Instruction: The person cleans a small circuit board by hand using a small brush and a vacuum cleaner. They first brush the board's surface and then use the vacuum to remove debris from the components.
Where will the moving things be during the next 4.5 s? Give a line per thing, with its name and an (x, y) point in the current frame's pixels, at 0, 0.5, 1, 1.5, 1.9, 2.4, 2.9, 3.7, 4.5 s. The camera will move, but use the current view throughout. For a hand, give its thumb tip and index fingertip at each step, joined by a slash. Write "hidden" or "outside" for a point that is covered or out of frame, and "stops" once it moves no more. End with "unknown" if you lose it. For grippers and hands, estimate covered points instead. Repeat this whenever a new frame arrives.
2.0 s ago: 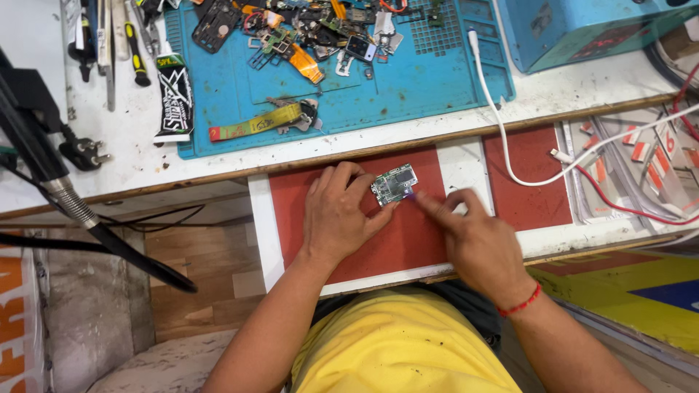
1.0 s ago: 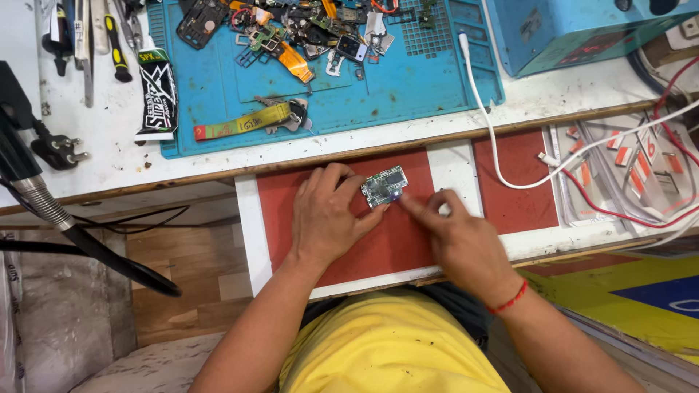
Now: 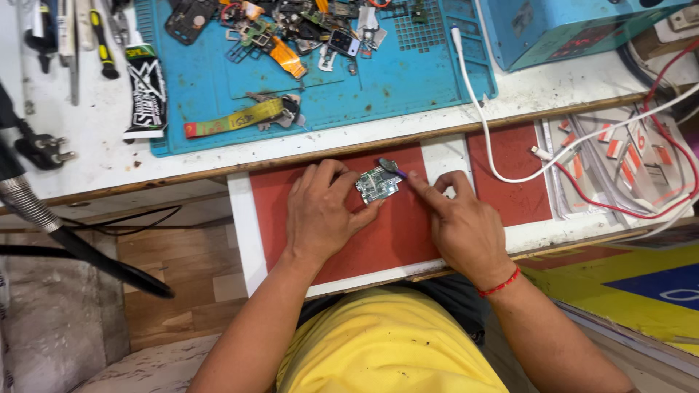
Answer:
small purple-handled brush: (404, 176) (382, 184) (396, 190) (400, 187) (385, 195) (394, 180) (394, 199) (387, 192) (396, 194)
left hand: (375, 204)/(360, 180) (378, 205)/(356, 165) (380, 203)/(357, 175) stops
right hand: (435, 202)/(410, 174) (422, 215)/(389, 184) (439, 224)/(405, 193) (441, 223)/(410, 187) (428, 227)/(395, 197) (428, 210)/(400, 179) (435, 227)/(402, 196) (424, 222)/(392, 192) (433, 224)/(404, 195)

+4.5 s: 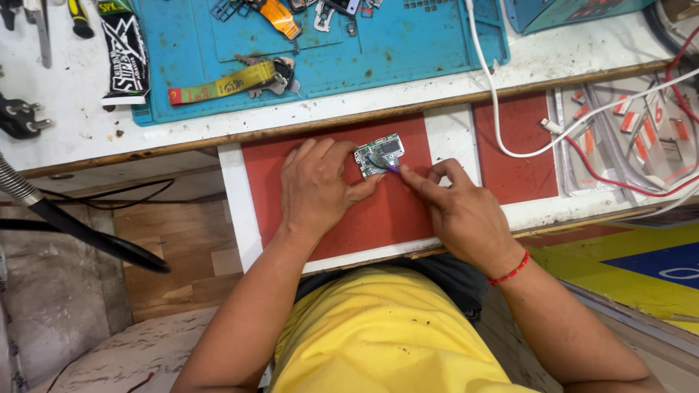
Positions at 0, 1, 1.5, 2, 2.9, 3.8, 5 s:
small purple-handled brush: (394, 169) (407, 152) (393, 162) (381, 170) (390, 179) (396, 162) (408, 150)
right hand: (432, 200)/(402, 171) (435, 184)/(415, 150) (430, 198)/(397, 161) (423, 202)/(388, 171) (434, 214)/(398, 179) (437, 196)/(405, 162) (439, 188)/(415, 150)

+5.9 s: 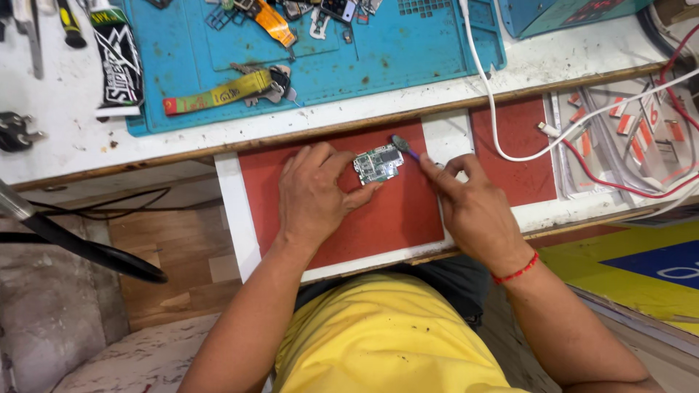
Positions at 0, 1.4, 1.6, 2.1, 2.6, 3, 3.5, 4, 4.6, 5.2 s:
small purple-handled brush: (415, 156) (378, 166) (403, 161) (393, 146) (399, 163) (380, 178) (381, 180) (379, 169) (392, 176) (392, 162)
right hand: (442, 188)/(421, 156) (415, 199)/(386, 169) (433, 193)/(411, 157) (426, 189)/(403, 150) (426, 190)/(405, 164) (417, 209)/(388, 179) (416, 211)/(388, 182) (418, 201)/(387, 169) (433, 208)/(404, 169) (425, 194)/(399, 162)

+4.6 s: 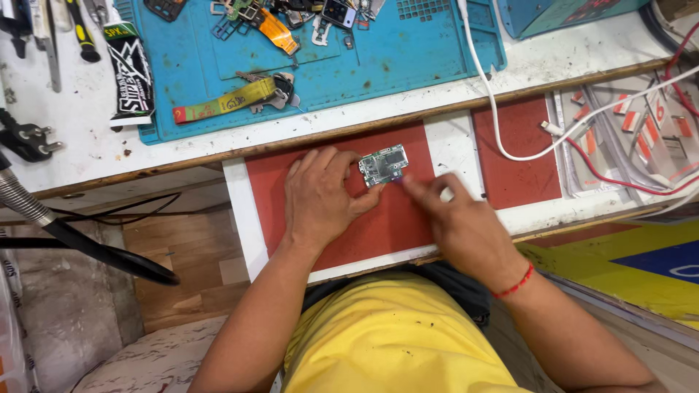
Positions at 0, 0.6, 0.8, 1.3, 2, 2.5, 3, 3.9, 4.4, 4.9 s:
small purple-handled brush: (400, 178) (400, 164) (389, 172) (406, 173) (419, 155) (416, 157) (415, 163) (410, 168) (403, 191) (404, 171)
right hand: (442, 209)/(412, 171) (433, 196)/(407, 164) (424, 201)/(397, 171) (441, 199)/(412, 168) (443, 185)/(426, 154) (446, 190)/(423, 156) (448, 198)/(423, 162) (446, 193)/(418, 166) (443, 218)/(412, 186) (437, 200)/(412, 168)

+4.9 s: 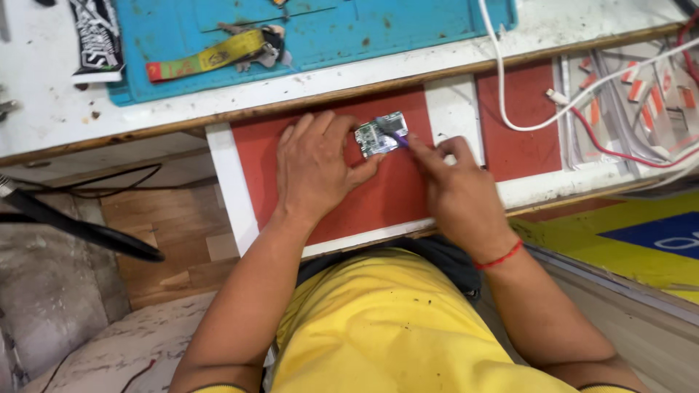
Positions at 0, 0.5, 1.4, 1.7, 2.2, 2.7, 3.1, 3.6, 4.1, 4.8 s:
small purple-handled brush: (402, 140) (400, 143) (403, 132) (386, 146) (392, 149) (413, 137) (391, 153) (389, 150) (395, 137) (410, 136)
right hand: (435, 171)/(410, 137) (441, 178)/(405, 137) (439, 173)/(411, 133) (427, 182)/(394, 148) (430, 181)/(397, 146) (448, 170)/(422, 134) (435, 188)/(402, 151) (430, 180)/(398, 146) (433, 168)/(404, 134) (446, 172)/(421, 130)

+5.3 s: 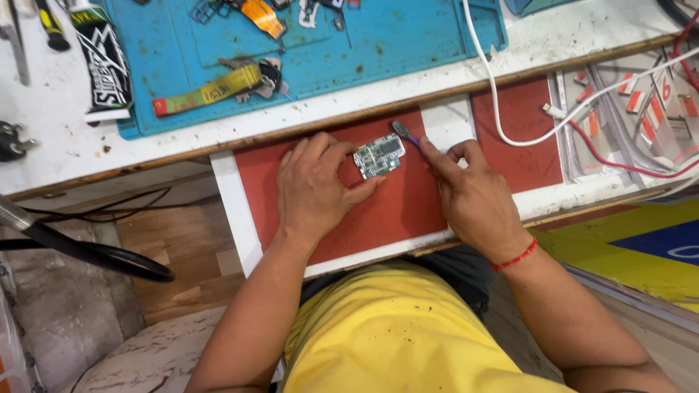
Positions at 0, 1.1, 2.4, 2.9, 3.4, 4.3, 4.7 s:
small green circuit board: (379, 156) (380, 151) (374, 171) (365, 179) (366, 181) (368, 177) (369, 174)
small purple-handled brush: (415, 141) (397, 165) (363, 195) (362, 198) (369, 198) (360, 194) (369, 198)
left hand: (377, 179)/(354, 153) (376, 176)/(353, 149) (341, 226)/(354, 199) (334, 226)/(353, 200) (338, 230)/(357, 202) (344, 220)/(347, 192) (341, 232)/(356, 197)
right hand: (441, 174)/(422, 139) (439, 202)/(407, 164) (390, 188)/(382, 151) (384, 198)/(383, 160) (394, 190)/(386, 162) (395, 187)/(392, 161) (392, 185)/(395, 159)

